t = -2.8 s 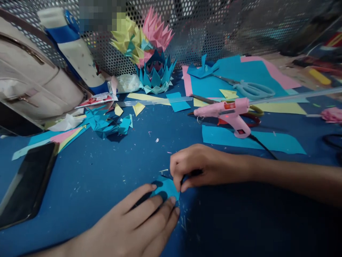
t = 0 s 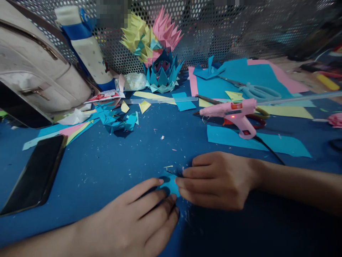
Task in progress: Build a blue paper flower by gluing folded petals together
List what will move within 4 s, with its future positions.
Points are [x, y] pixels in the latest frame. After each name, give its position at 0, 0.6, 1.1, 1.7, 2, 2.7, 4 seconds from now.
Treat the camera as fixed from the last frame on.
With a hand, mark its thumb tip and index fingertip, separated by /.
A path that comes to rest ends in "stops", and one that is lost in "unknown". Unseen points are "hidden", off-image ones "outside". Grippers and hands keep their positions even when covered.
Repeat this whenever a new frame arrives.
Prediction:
left hand: [168, 225]/[180, 213] [166, 229]/[180, 213] [169, 225]/[183, 211] [175, 239]/[188, 214] [178, 244]/[189, 216] [172, 230]/[179, 208] unknown
right hand: [188, 199]/[184, 192] [181, 182]/[177, 186] [183, 180]/[183, 178] [184, 187]/[177, 181] [184, 187]/[176, 181] [184, 186]/[176, 181] [179, 182]/[178, 177]

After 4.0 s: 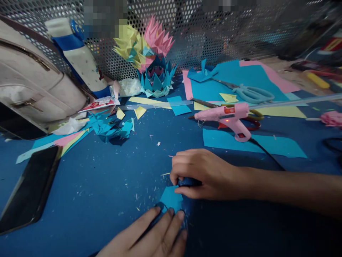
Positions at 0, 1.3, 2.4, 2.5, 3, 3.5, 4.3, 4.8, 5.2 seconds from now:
small folded blue paper: [171, 200] [169, 204] [177, 202] [177, 202] [177, 202] [177, 203] [177, 203] [176, 205] [177, 206]
right hand: [175, 191]/[174, 185] [175, 191]/[173, 191] [179, 191]/[178, 191] [180, 192]/[177, 190] [181, 193]/[177, 190] [182, 197]/[181, 193] [177, 183]/[189, 186] [175, 187]/[179, 187] [177, 191]/[178, 189]

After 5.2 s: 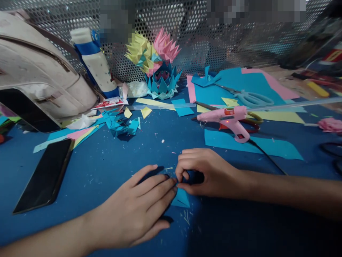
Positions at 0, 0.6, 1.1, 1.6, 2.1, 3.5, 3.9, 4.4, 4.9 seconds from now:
small folded blue paper: [180, 196] [181, 195] [180, 195] [180, 195] [183, 198] [178, 183] stops
left hand: [170, 220]/[178, 192] [172, 228]/[180, 193] [171, 227]/[180, 195] [169, 223]/[177, 195] [167, 212]/[177, 198] [171, 207]/[180, 196] [169, 207]/[179, 191] [168, 209]/[181, 192] [169, 213]/[181, 193]
right hand: [179, 182]/[181, 181] [184, 175]/[180, 179] [187, 188]/[190, 191] [188, 192]/[192, 191] [190, 185]/[190, 190] [182, 172]/[187, 175] [180, 171]/[183, 175] [181, 173]/[174, 172] [182, 174]/[177, 178]

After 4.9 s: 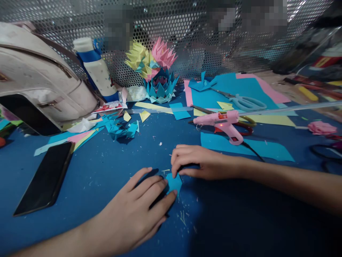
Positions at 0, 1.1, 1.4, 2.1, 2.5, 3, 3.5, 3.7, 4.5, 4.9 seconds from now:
small folded blue paper: [173, 184] [177, 186] [176, 185] [176, 184] [177, 184] [176, 187] [175, 186] [175, 185] [175, 186] [181, 194]
left hand: [166, 213]/[177, 194] [175, 230]/[186, 194] [177, 228]/[188, 191] [177, 228]/[187, 191] [176, 225]/[187, 191] [170, 217]/[183, 196] [174, 222]/[180, 195] [174, 223]/[177, 195] [170, 222]/[178, 197] [161, 202]/[170, 197]
right hand: [178, 175]/[174, 179] [180, 183]/[182, 184] [181, 183]/[181, 183] [179, 176]/[179, 179] [183, 180]/[180, 185] [180, 181]/[176, 182] [184, 186]/[184, 183] [185, 186]/[186, 181] [191, 196]/[197, 194] [180, 169]/[177, 176]

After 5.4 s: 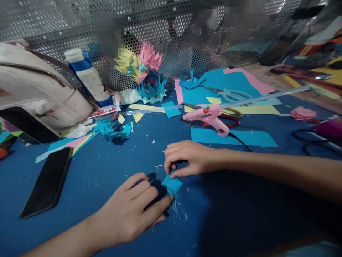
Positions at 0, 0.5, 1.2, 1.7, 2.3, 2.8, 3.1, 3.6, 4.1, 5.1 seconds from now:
small folded blue paper: [172, 185] [170, 184] [168, 180] [166, 178] [167, 181] [168, 181] [167, 182] stops
left hand: [165, 212]/[171, 197] [165, 228]/[170, 198] [165, 214]/[168, 190] [162, 208]/[167, 188] [164, 214]/[169, 190] [165, 217]/[169, 191] [165, 217]/[169, 191] [164, 217]/[169, 191] [163, 213]/[170, 189] [165, 218]/[172, 190]
right hand: [171, 178]/[170, 175] [169, 180]/[174, 173] [168, 175]/[168, 172] [167, 168]/[167, 167] [173, 176]/[169, 177] [173, 177]/[168, 177] [172, 185]/[165, 176] [169, 176]/[166, 176] [171, 170]/[167, 173] [170, 179]/[170, 181]

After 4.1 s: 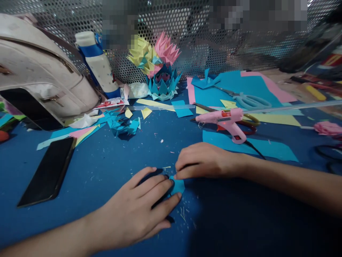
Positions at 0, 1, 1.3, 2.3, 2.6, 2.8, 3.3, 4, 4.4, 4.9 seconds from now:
small folded blue paper: [176, 186] [174, 188] [174, 189] [173, 189] [173, 189] [173, 187] [173, 186] [173, 188] [172, 188] [169, 190]
right hand: [184, 175]/[177, 178] [179, 184]/[180, 186] [180, 184]/[180, 185] [178, 182]/[178, 183] [180, 183]/[179, 184] [180, 183]/[179, 184] [184, 188]/[180, 187] [183, 182]/[185, 182] [184, 183]/[180, 183] [173, 184]/[171, 182]

